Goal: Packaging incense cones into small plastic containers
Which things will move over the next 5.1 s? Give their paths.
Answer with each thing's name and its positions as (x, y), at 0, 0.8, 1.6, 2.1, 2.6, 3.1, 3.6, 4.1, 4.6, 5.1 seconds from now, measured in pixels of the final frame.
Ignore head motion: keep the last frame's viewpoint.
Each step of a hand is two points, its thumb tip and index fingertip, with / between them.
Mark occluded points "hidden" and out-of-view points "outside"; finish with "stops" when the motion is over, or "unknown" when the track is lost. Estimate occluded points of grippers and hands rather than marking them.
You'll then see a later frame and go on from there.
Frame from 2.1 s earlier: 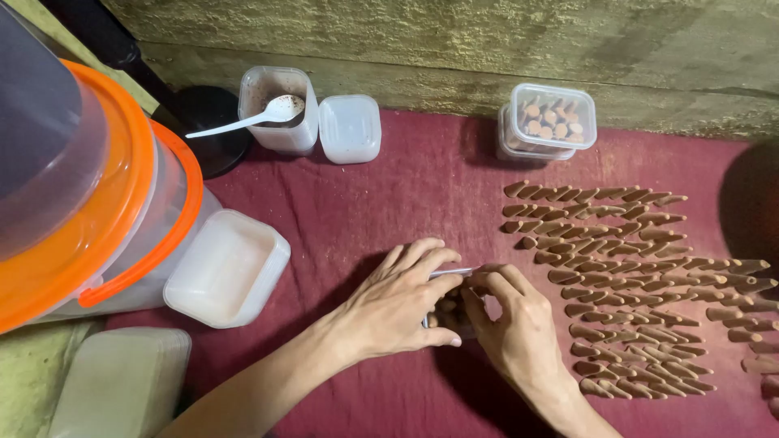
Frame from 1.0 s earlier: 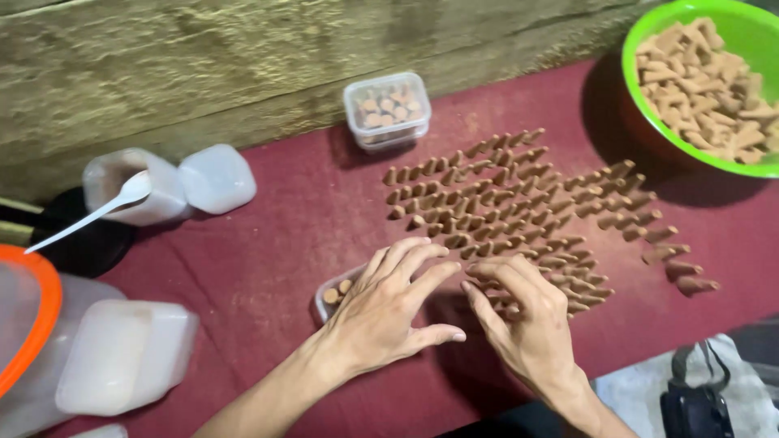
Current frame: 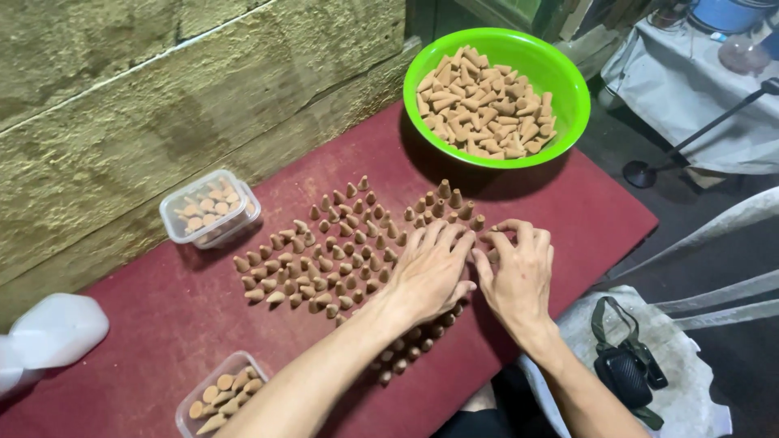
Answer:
brown incense cone: hidden (481, 242) (348, 332) (220, 385) (199, 387) (247, 365) hidden hidden hidden hidden
left hand: (472, 288)/(472, 238) (467, 287)/(472, 248) (341, 374)/(348, 322) (209, 432)/(217, 377) (213, 429)/(210, 382) (239, 415)/(218, 370) (240, 411)/(224, 370) (237, 406)/(227, 374) (243, 404)/(226, 377) (323, 371)/(314, 342)
right hand: (478, 254)/(485, 243) (475, 255)/(478, 249) (351, 335)/(357, 321) (228, 400)/(224, 381) (202, 400)/(198, 381) (247, 371)/(245, 354) (251, 373)/(250, 359) (233, 381)/(240, 364) (242, 369)/(241, 351) (325, 349)/(325, 335)

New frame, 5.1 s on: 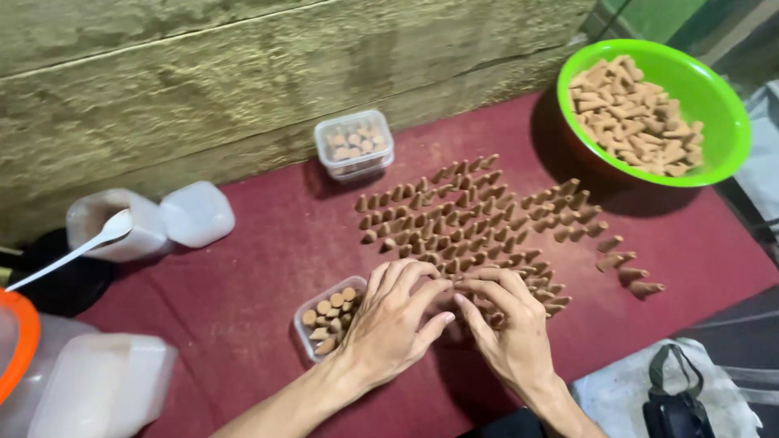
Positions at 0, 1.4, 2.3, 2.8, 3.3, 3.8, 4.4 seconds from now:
open clear plastic tub of incense cones: (333, 316) (333, 316) (333, 316) (333, 316) (351, 315) stops
brown incense cone: hidden (625, 260) (476, 281) (373, 288) (369, 297) (359, 294) (357, 303)
left hand: (453, 317)/(449, 288) (603, 295)/(614, 259) (471, 296)/(479, 277) (364, 293)/(371, 278) (342, 321)/(363, 294) (344, 313)/(359, 287) (344, 315)/(360, 294)
right hand: (459, 297)/(459, 285) (616, 267)/(622, 264) (483, 287)/(484, 274) (378, 300)/(378, 276) (373, 309)/(366, 286) (367, 298)/(358, 289) (364, 309)/(362, 301)

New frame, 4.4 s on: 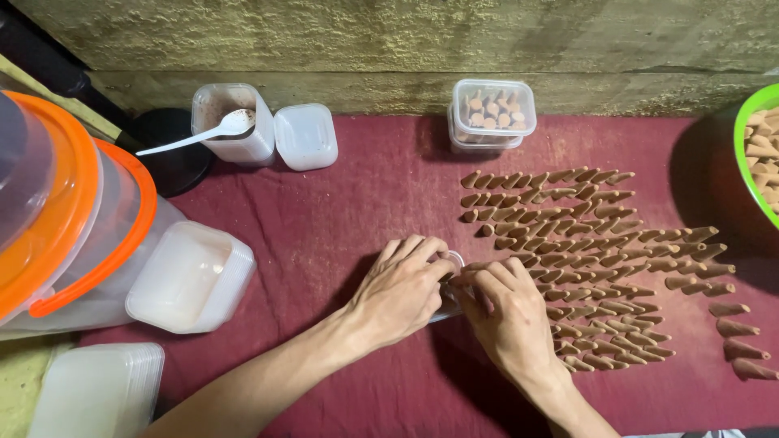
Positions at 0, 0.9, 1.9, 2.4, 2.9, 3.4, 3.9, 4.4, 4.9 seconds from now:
open clear plastic tub of incense cones: (438, 288) (426, 291) (434, 288) (436, 288) (434, 290) (419, 288) stops
brown incense cone: hidden hidden hidden hidden hidden hidden hidden (676, 282) (713, 332)
left hand: (432, 287)/(453, 272) (415, 272)/(437, 267) (437, 295)/(456, 272) (439, 296)/(452, 275) (426, 274)/(455, 262) (537, 285)/(561, 278) (660, 340)/(688, 327) (661, 302)/(681, 279) (716, 351)/(716, 322)
right hand: (457, 289)/(458, 280) (455, 297)/(455, 286) (453, 288)/(457, 284) (452, 289)/(454, 272) (467, 295)/(469, 278) (579, 327)/(588, 314) (696, 323)/(709, 317) (672, 292)/(683, 283) (711, 337)/(719, 326)

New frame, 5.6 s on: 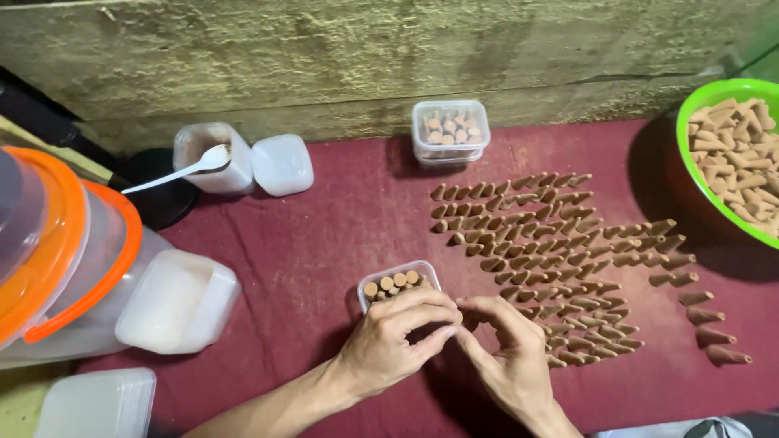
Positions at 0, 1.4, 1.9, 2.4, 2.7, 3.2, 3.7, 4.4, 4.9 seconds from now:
brown incense cone: (458, 316) (426, 289) (427, 286) hidden hidden hidden hidden hidden hidden
brown incense cone: hidden hidden hidden hidden hidden hidden (676, 287) (566, 311) (467, 294)
left hand: (456, 325)/(457, 316) (430, 328)/(431, 301) (426, 320)/(433, 302) (435, 334)/(446, 291) (523, 336)/(541, 303) (644, 338)/(676, 301) (663, 317)/(680, 278) (579, 322)/(580, 297) (443, 306)/(436, 278)
right hand: (453, 329)/(459, 306) (430, 327)/(435, 294) (435, 322)/(437, 299) (440, 333)/(452, 304) (541, 338)/(551, 310) (671, 287)/(692, 276) (663, 283)/(671, 275) (563, 326)/(573, 313) (462, 305)/(461, 289)

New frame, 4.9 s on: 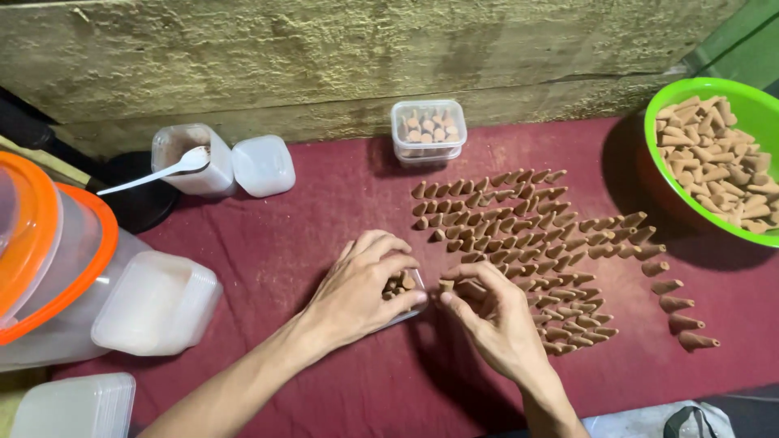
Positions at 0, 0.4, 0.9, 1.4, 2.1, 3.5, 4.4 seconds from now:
brown incense cone: (447, 286) (417, 266) (404, 268) (402, 267) hidden hidden hidden
left hand: (424, 299)/(417, 272) (413, 333)/(408, 267) (404, 329)/(403, 280) (406, 326)/(395, 268) (400, 321)/(396, 264) (412, 312)/(415, 290) (394, 317)/(414, 286)
right hand: (442, 297)/(441, 281) (423, 272)/(428, 258) (410, 273)/(407, 259) (406, 275)/(404, 263) (417, 281)/(406, 260) (424, 309)/(421, 292) (419, 297)/(427, 294)

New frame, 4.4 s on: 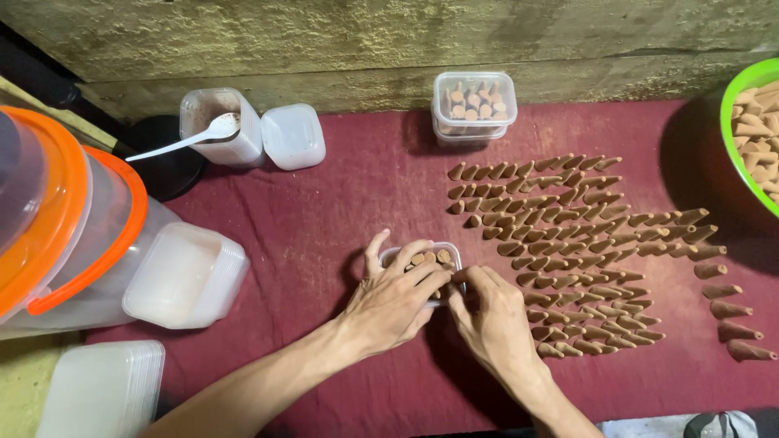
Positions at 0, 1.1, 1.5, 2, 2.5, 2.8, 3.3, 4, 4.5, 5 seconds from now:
brown incense cone: hidden hidden hidden (666, 251) (676, 253) (675, 255) (500, 264) (444, 268) (440, 266) (438, 264)
left hand: (424, 306)/(447, 277) (480, 321)/(479, 279) (627, 344)/(648, 306) (640, 266)/(654, 246) (645, 269)/(661, 254) (638, 274)/(674, 251) (457, 283)/(495, 259) (428, 280)/(436, 273) (426, 277)/(439, 261) (428, 274)/(441, 252)
right hand: (451, 287)/(459, 284) (553, 304)/(556, 298) (678, 312)/(687, 312) (662, 262)/(670, 247) (674, 258)/(675, 250) (680, 259)/(688, 247) (503, 277)/(502, 258) (443, 277)/(446, 266) (439, 279)/(441, 268) (441, 279)/(438, 266)

